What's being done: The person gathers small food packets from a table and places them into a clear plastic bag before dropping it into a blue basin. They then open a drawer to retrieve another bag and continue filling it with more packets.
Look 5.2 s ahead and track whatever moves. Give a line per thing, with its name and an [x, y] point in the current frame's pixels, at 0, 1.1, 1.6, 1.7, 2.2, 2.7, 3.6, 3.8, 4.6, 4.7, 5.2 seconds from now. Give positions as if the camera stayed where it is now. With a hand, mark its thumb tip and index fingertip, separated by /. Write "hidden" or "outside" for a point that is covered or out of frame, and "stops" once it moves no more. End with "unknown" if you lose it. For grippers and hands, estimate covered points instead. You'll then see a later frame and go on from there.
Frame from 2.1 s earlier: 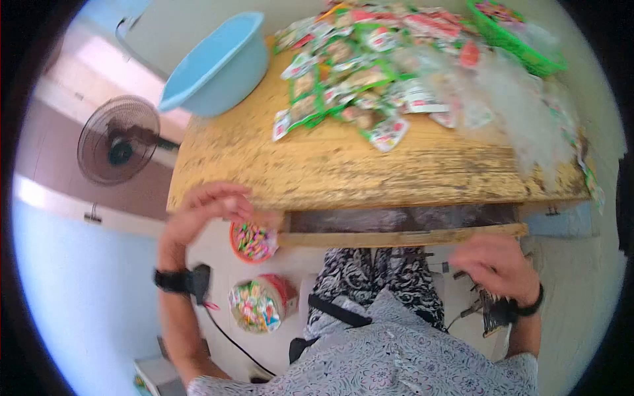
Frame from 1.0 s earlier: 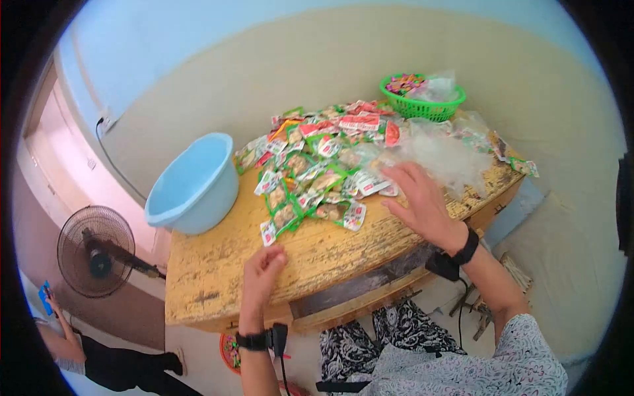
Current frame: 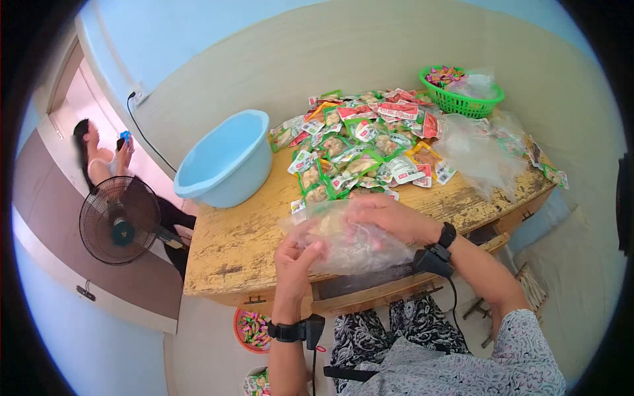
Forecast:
clear plastic zip bag: [345, 238] [298, 247] [318, 248] [320, 246] [303, 254] [291, 251] [293, 245] [290, 255] [294, 255] [296, 255] [302, 253]
green-edged food packet: [312, 197] [312, 197] [312, 197] [312, 197] [312, 197] [312, 197] [365, 182] [354, 186] [386, 195] [395, 203] [409, 216]
left hand: [317, 243]/[308, 220] [236, 248]/[222, 233] [308, 275]/[296, 253] [313, 275]/[304, 258] [271, 283]/[264, 274] [306, 241]/[298, 238] [334, 249]/[320, 243] [345, 251]/[331, 244] [353, 248]/[338, 252] [352, 250]/[340, 253] [354, 252]/[344, 252]
right hand: [353, 214]/[346, 223] [347, 269]/[330, 267] [356, 291]/[351, 284] [357, 291]/[350, 283] [340, 255]/[324, 238] [333, 213]/[324, 201] [388, 185]/[375, 173] [371, 193]/[368, 182] [394, 197]/[391, 187] [401, 199]/[396, 189] [418, 214]/[415, 186]

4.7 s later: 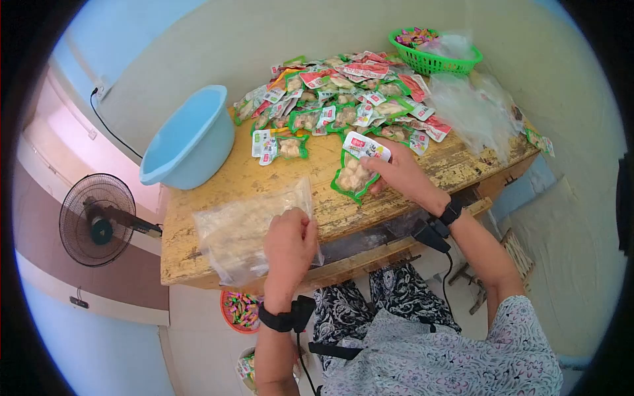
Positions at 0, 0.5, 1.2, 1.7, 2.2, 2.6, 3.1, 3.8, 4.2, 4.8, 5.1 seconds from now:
clear plastic zip bag: [256, 231] [260, 229] [269, 228] [267, 221] [277, 213] [277, 215] [279, 213] [265, 227] [266, 223] [274, 216] [272, 220]
green-edged food packet: [359, 166] [376, 180] [344, 192] [337, 188] [348, 176] [341, 181] [307, 195] [263, 231] [253, 237] [256, 231] [256, 231]
left hand: [315, 221]/[303, 225] [319, 222]/[308, 223] [296, 217]/[295, 218] [316, 216]/[302, 203] [304, 206]/[292, 196] [316, 206]/[302, 195] [339, 198]/[326, 182] [305, 194]/[294, 180] [307, 189]/[297, 174] [301, 202]/[288, 189] [308, 207]/[295, 193]
right hand: [365, 162]/[360, 152] [385, 177]/[380, 147] [357, 195]/[350, 185] [351, 192]/[345, 181] [361, 181]/[357, 170] [359, 181]/[355, 177] [336, 198]/[329, 190] [313, 215]/[300, 205] [309, 229]/[297, 222] [362, 148]/[356, 136] [362, 127]/[354, 112]

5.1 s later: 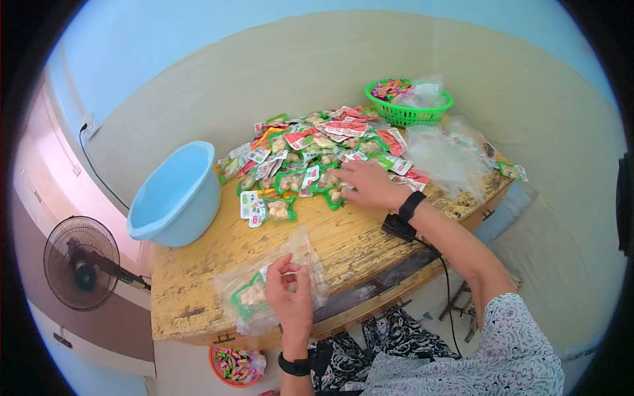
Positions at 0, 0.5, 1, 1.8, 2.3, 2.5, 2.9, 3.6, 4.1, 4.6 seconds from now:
clear plastic zip bag: [270, 282] [269, 285] [269, 288] [279, 271] [273, 261] [276, 260] [285, 263] [285, 258] [281, 261] [281, 261]
green-edged food packet: [256, 292] [256, 292] [256, 292] [256, 292] [266, 281] [264, 282] [282, 284] [276, 280] stops
green-edged food packet: [340, 194] [345, 204] [321, 261] [275, 260] [266, 251] [267, 252] [270, 253] [265, 250] stops
left hand: [303, 269]/[291, 256] [306, 270]/[300, 271] [322, 262]/[317, 263] [305, 273]/[279, 256] [266, 291]/[222, 266] [263, 293]/[221, 265] [267, 296]/[239, 262] [284, 284]/[266, 264] [275, 286]/[259, 266] [294, 286]/[281, 266]
right hand: [347, 187]/[339, 173] [363, 192]/[363, 196] [332, 247]/[335, 258] [293, 254]/[287, 252] [278, 253]/[272, 230] [282, 255]/[273, 227] [291, 259]/[290, 246] [334, 218]/[326, 219] [370, 187]/[363, 170] [366, 203]/[357, 188]

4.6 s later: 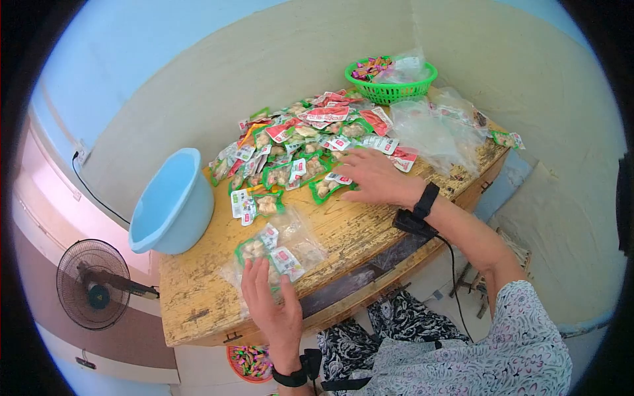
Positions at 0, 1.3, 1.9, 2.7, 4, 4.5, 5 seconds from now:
clear plastic zip bag: [274, 255] [274, 255] [264, 257] [263, 268] [279, 263] [275, 281] [279, 261]
green-edged food packet: [330, 185] [323, 248] [331, 213] [278, 250] hidden hidden hidden
green-edged food packet: [377, 176] [377, 176] [377, 176] [377, 176] hidden [372, 181] [355, 205]
left hand: [282, 280]/[266, 262] [300, 270]/[286, 254] [307, 246]/[297, 252] [299, 241]/[296, 240] [277, 253]/[279, 252] [271, 259]/[277, 259] [283, 252]/[286, 252]
right hand: [351, 189]/[340, 174] [339, 235]/[331, 221] [348, 201]/[344, 195] [301, 234]/[296, 232] [366, 211]/[361, 203] [390, 186]/[380, 171] [370, 209]/[370, 203]

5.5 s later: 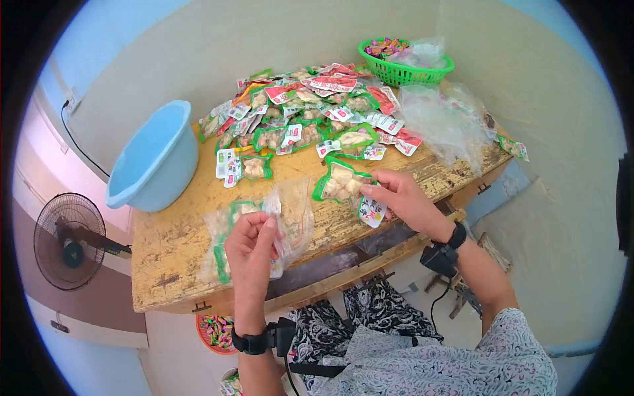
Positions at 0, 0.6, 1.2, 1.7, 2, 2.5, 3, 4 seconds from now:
clear plastic zip bag: [260, 228] [238, 242] [237, 242] [261, 230] [259, 226] [263, 221] [261, 202] [231, 210]
green-edged food packet: [233, 259] [233, 259] [233, 259] hidden hidden hidden hidden [262, 233]
green-edged food packet: [351, 191] [327, 227] [240, 223] [248, 211] [244, 210] [249, 212] [245, 209] [239, 206]
left hand: [271, 219]/[273, 219] [285, 222]/[280, 220] [303, 226]/[298, 218] [265, 240]/[238, 215] [265, 240]/[244, 214] [271, 240]/[247, 215] [272, 240]/[243, 215] [251, 244]/[231, 211]
right hand: [364, 189]/[361, 194] [324, 212]/[319, 218] [256, 231]/[242, 218] [259, 219]/[256, 198] [263, 215]/[254, 197] [312, 196]/[322, 155] [279, 167]/[270, 148] [182, 168]/[152, 169]

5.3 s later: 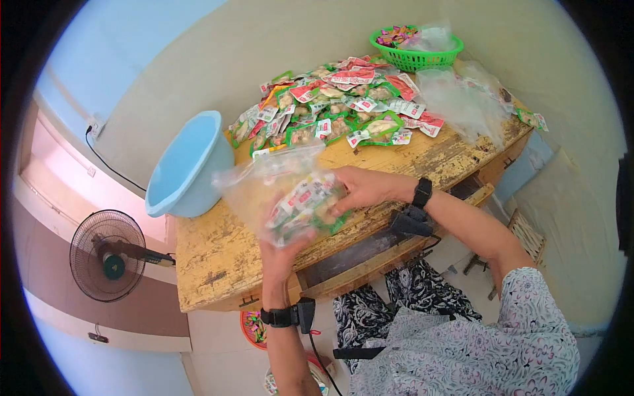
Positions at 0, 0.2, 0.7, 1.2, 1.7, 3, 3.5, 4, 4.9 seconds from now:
clear plastic zip bag: [282, 193] [283, 193] [287, 192] [278, 192] [268, 167] [269, 184] [272, 176] [274, 174] [278, 179]
green-edged food packet: [319, 212] [317, 212] [319, 206] [320, 209] [291, 199] [293, 217] stops
green-edged food packet: [300, 202] [301, 206] [301, 198] [299, 206] [280, 178] [290, 193] [306, 191] [312, 190] [318, 184]
left hand: [311, 230]/[288, 200] [311, 234]/[292, 205] [304, 220]/[288, 201] [306, 222]/[293, 203] [267, 206]/[260, 184] [215, 182]/[202, 162] [212, 185]/[191, 160] [215, 171]/[200, 145] [235, 145]/[232, 145]
right hand: [329, 216]/[308, 194] [336, 216]/[318, 199] [337, 203]/[317, 172] [295, 149]/[286, 137] [293, 106]/[286, 96] [300, 114]/[304, 114] [290, 110]/[290, 112] [290, 101]/[279, 99] [257, 127]/[256, 117]

